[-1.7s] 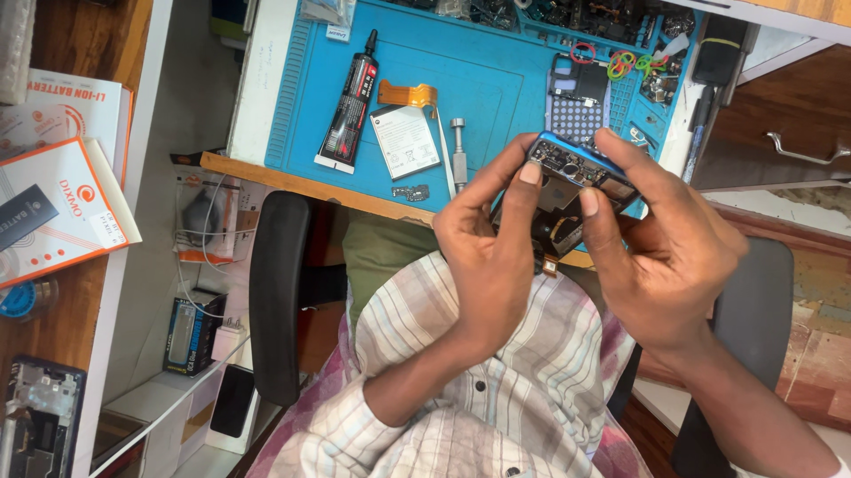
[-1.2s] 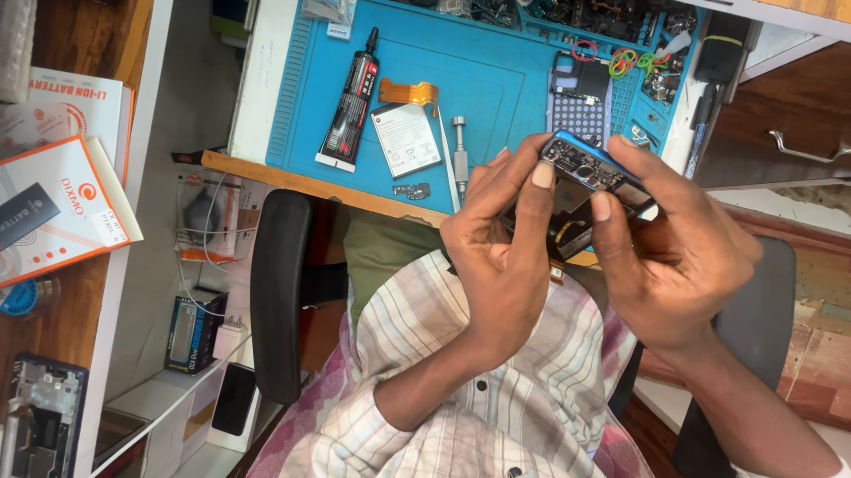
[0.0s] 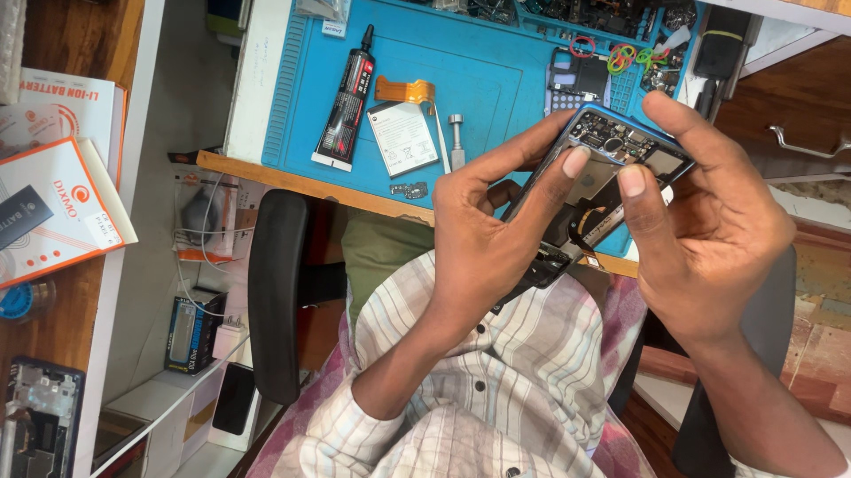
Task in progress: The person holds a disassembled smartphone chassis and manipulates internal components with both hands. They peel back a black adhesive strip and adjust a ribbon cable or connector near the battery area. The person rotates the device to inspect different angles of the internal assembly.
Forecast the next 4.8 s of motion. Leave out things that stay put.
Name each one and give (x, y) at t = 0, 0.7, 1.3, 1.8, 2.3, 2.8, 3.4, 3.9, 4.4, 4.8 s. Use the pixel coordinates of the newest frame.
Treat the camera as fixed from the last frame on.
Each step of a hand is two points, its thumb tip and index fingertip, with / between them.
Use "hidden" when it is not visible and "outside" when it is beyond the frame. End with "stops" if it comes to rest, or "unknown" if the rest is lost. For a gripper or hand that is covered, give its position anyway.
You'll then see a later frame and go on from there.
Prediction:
open blue-edged smartphone chassis: (594, 197) (591, 196) (586, 202) (574, 215) (571, 214) (566, 225) stops
left hand: (578, 161)/(572, 121) (574, 161)/(566, 123) (548, 155)/(556, 113) (540, 150)/(543, 133) (555, 175)/(541, 162) (547, 175)/(537, 163) (564, 181)/(549, 154) (563, 180)/(556, 153) (564, 173)/(564, 139) (532, 186)/(563, 147)
right hand: (631, 173)/(663, 100) (628, 173)/(658, 100) (618, 157)/(635, 97) (610, 171)/(637, 97) (614, 174)/(640, 100) (605, 180)/(628, 108) (599, 178)/(622, 105) (612, 178)/(634, 108) (604, 178)/(627, 114) (602, 177)/(617, 115)

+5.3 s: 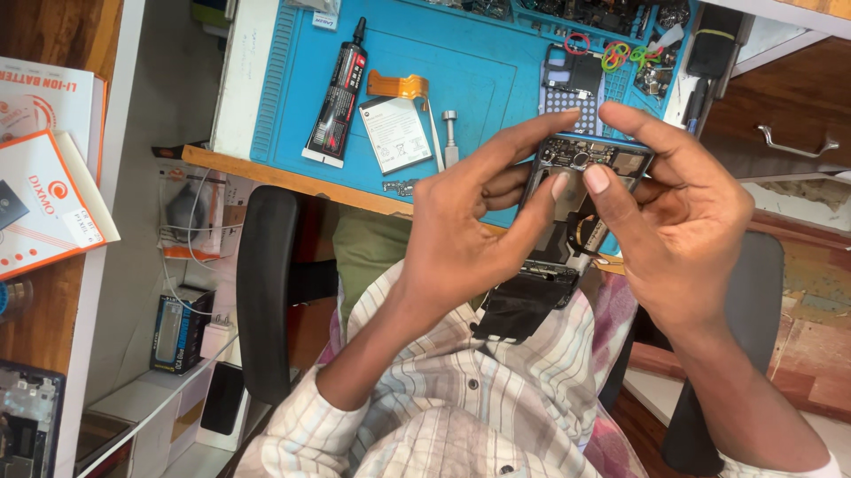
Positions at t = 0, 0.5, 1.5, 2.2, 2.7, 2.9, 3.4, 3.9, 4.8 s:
left hand: (559, 183)/(563, 115) (567, 175)/(560, 118) (576, 180)/(570, 127) (564, 172)/(563, 120) (552, 174)/(556, 116) (555, 165)/(559, 101) (543, 174)/(554, 116) (545, 178)/(556, 123) (547, 178)/(548, 135)
right hand: (594, 176)/(613, 111) (591, 176)/(612, 114) (595, 178)/(628, 109) (596, 171)/(628, 108) (598, 170)/(634, 99) (594, 171)/(629, 98) (596, 177)/(630, 105) (595, 176)/(636, 103) (591, 177)/(639, 106)

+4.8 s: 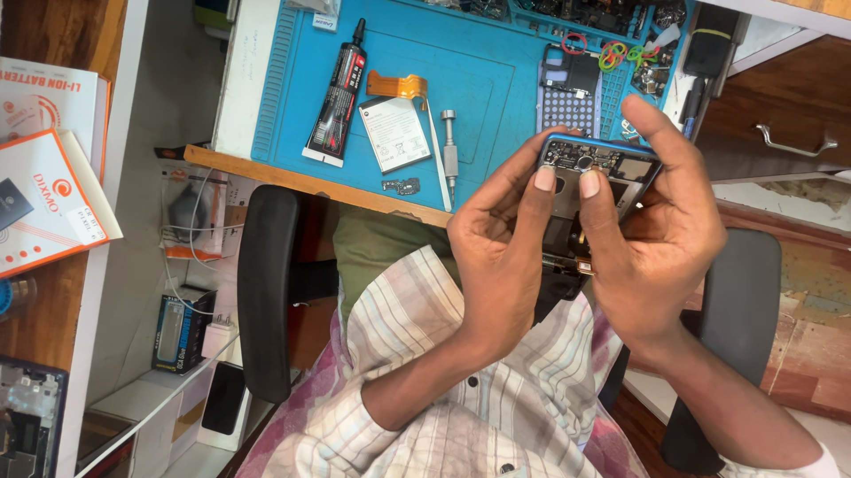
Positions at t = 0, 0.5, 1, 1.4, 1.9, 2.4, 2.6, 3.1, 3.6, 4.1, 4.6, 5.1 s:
open blue-edged smartphone chassis: (572, 212) (586, 206) (583, 216) (577, 216) (568, 227) (571, 219) (571, 218) (569, 218) (568, 219) (584, 210) (593, 210) (598, 204)
left hand: (546, 176)/(548, 133) (551, 169)/(568, 124) (539, 175)/(549, 146) (537, 177)/(534, 161) (540, 177)/(524, 186) (530, 175)/(526, 178) (532, 180)/(527, 178) (536, 184)/(526, 171) (540, 205)/(531, 159) (542, 198)/(542, 155) (535, 218)/(545, 158) (520, 238)/(542, 167)
right hand: (590, 175)/(639, 103) (609, 164)/(665, 97) (602, 178)/(652, 98) (601, 179)/(646, 104) (591, 184)/(635, 108) (591, 183)/(640, 111) (590, 183)/(641, 115) (581, 188)/(634, 130) (588, 181)/(633, 113) (606, 163)/(664, 88) (622, 166)/(691, 88) (628, 157)/(693, 92)

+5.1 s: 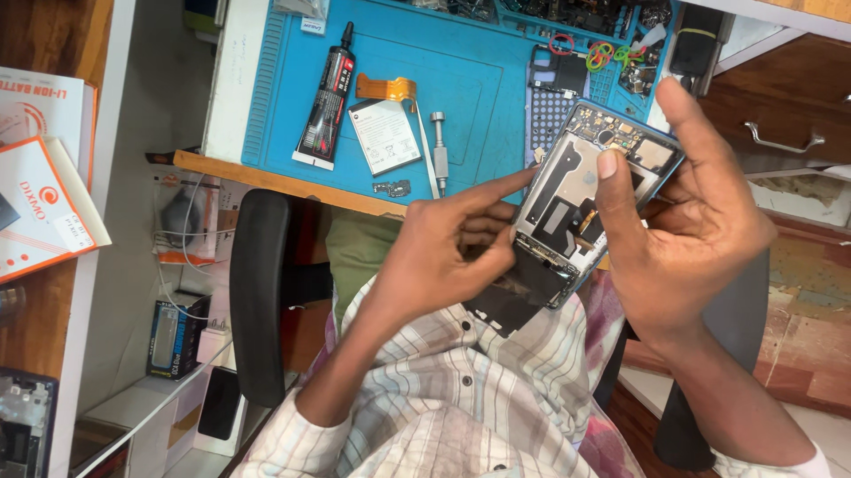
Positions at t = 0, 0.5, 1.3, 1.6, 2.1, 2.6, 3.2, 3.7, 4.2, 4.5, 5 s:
open blue-edged smartphone chassis: (582, 202) (613, 177) (558, 224) (464, 258) (451, 264) (439, 264) (455, 264) stops
left hand: (507, 238)/(528, 167) (500, 284)/(493, 249) (500, 248)/(384, 170) (466, 233)/(402, 157) (432, 279)/(447, 261) (436, 270)/(414, 211) (451, 269)/(442, 210) (459, 272)/(446, 228) (459, 248)/(433, 164) (462, 231)/(448, 171) (466, 217)/(456, 172)
right hand: (610, 155)/(671, 90) (654, 130)/(721, 67) (638, 256)/(666, 193) (574, 327)/(593, 246) (476, 290)/(521, 206) (504, 247)/(522, 208) (519, 251)/(538, 210) (522, 256)/(536, 212) (528, 256)/(539, 213) (519, 252)/(530, 212) (512, 252)/(523, 215)

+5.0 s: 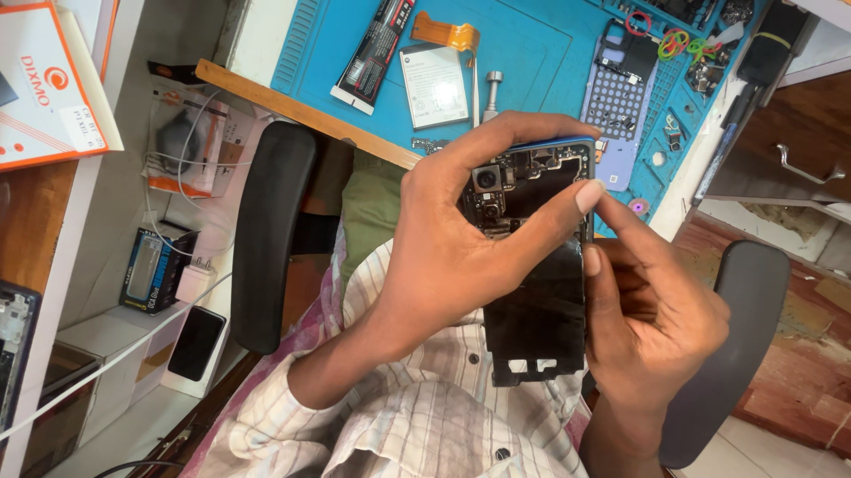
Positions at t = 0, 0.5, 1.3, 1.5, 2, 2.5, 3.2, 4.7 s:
open blue-edged smartphone chassis: (532, 246) (546, 250) (548, 261) (546, 258) (543, 265) (538, 265) (505, 226) (525, 147)
left hand: (590, 194)/(580, 140) (570, 183)/(583, 125) (617, 160)/(598, 145) (608, 176)/(592, 156) (596, 200)/(575, 197) (582, 200)/(572, 170) (526, 164)/(512, 123) (545, 80)/(540, 52)
right hand: (591, 243)/(613, 205) (602, 255)/(623, 211) (574, 260)/(586, 198) (577, 244)/(580, 203) (562, 242)/(570, 233) (547, 250)/(549, 248) (560, 206)/(544, 199) (814, 4)/(811, 14)

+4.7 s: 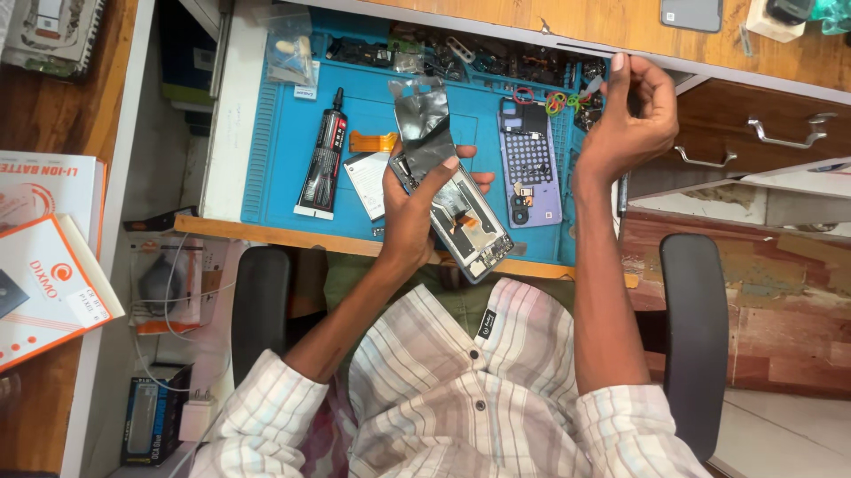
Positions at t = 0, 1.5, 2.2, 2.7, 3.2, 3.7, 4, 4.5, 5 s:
open blue-edged smartphone chassis: (455, 212) (449, 211) (447, 220) (444, 220) (441, 221) stops
left hand: (451, 161)/(443, 138) (463, 195)/(419, 137) (458, 191)/(420, 146) (456, 190)/(418, 147) (454, 188)/(419, 149) (446, 188)/(416, 149) stops
right hand: (624, 57)/(626, 63) (506, 215)/(525, 196) (498, 220)/(517, 206) (500, 222)/(518, 210) (495, 224)/(511, 210) (493, 227)/(510, 215) stops

